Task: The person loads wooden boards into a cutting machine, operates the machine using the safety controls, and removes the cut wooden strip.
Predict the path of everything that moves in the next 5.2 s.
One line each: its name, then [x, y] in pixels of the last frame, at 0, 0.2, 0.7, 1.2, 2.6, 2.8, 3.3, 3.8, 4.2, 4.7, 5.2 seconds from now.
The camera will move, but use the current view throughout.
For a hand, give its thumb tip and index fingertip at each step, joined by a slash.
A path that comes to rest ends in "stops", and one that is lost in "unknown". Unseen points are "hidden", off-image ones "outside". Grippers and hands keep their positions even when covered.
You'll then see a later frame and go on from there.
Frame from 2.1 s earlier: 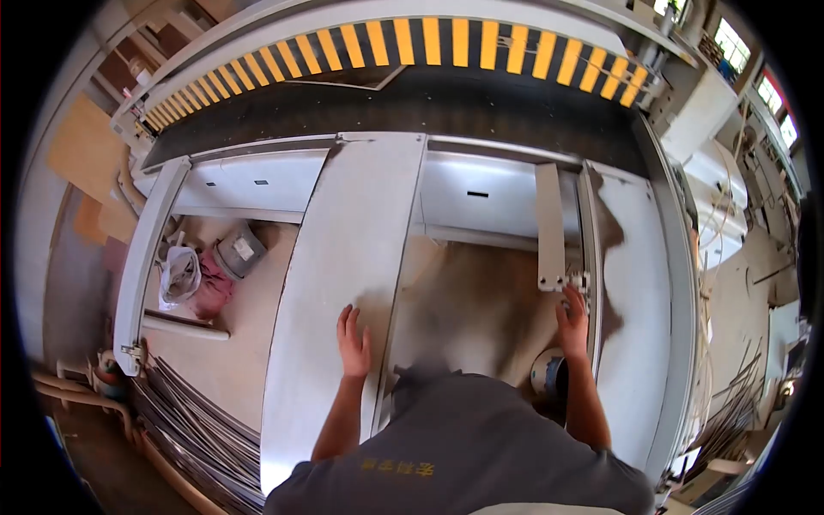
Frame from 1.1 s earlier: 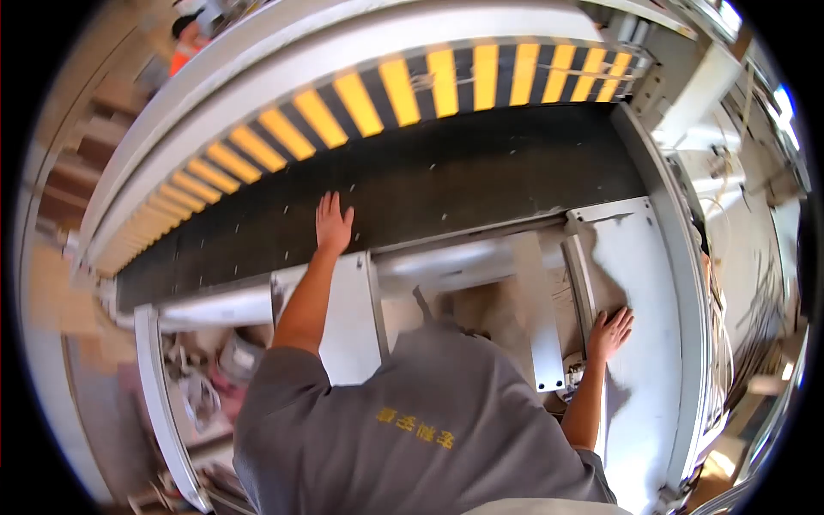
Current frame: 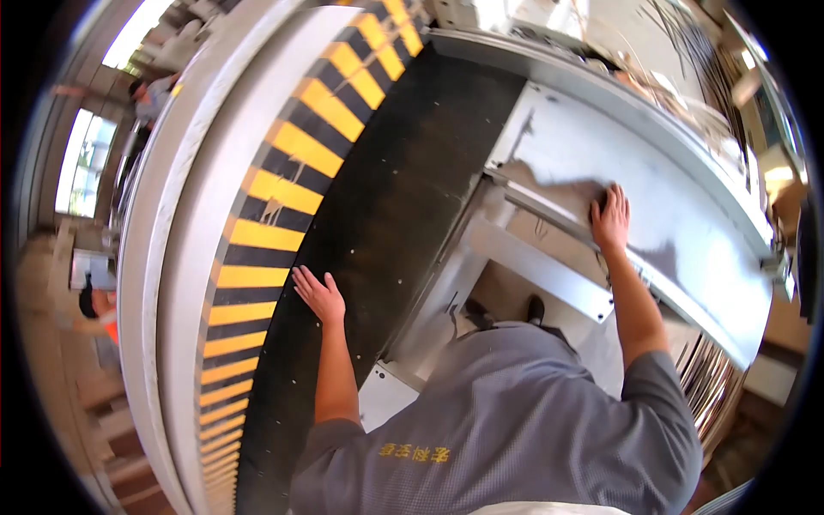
long thin wooden board: hidden [317, 215] [343, 168] [348, 159] [319, 224] stops
left hand: [326, 273]/[301, 265] [317, 231]/[294, 234] [356, 158]/[335, 164] [364, 137]/[348, 138] [423, 165]/[404, 148] [431, 236]/[420, 218] [402, 306]/[388, 293] stops

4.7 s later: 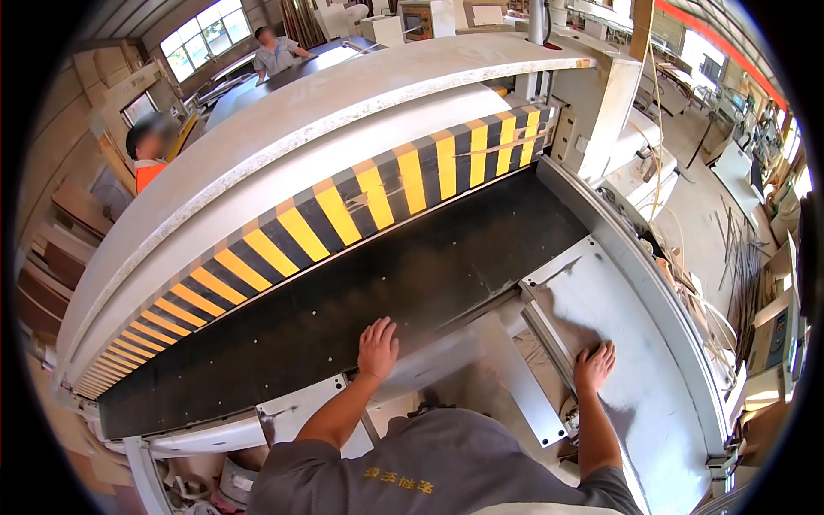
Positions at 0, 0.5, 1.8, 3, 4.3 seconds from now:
left hand: [396, 340]/[393, 324] [399, 340]/[395, 324] [390, 334]/[380, 311] stops
right hand: [587, 352]/[605, 343] [587, 353]/[604, 342] [597, 349]/[599, 348] [609, 348]/[623, 336] [608, 349]/[622, 337]

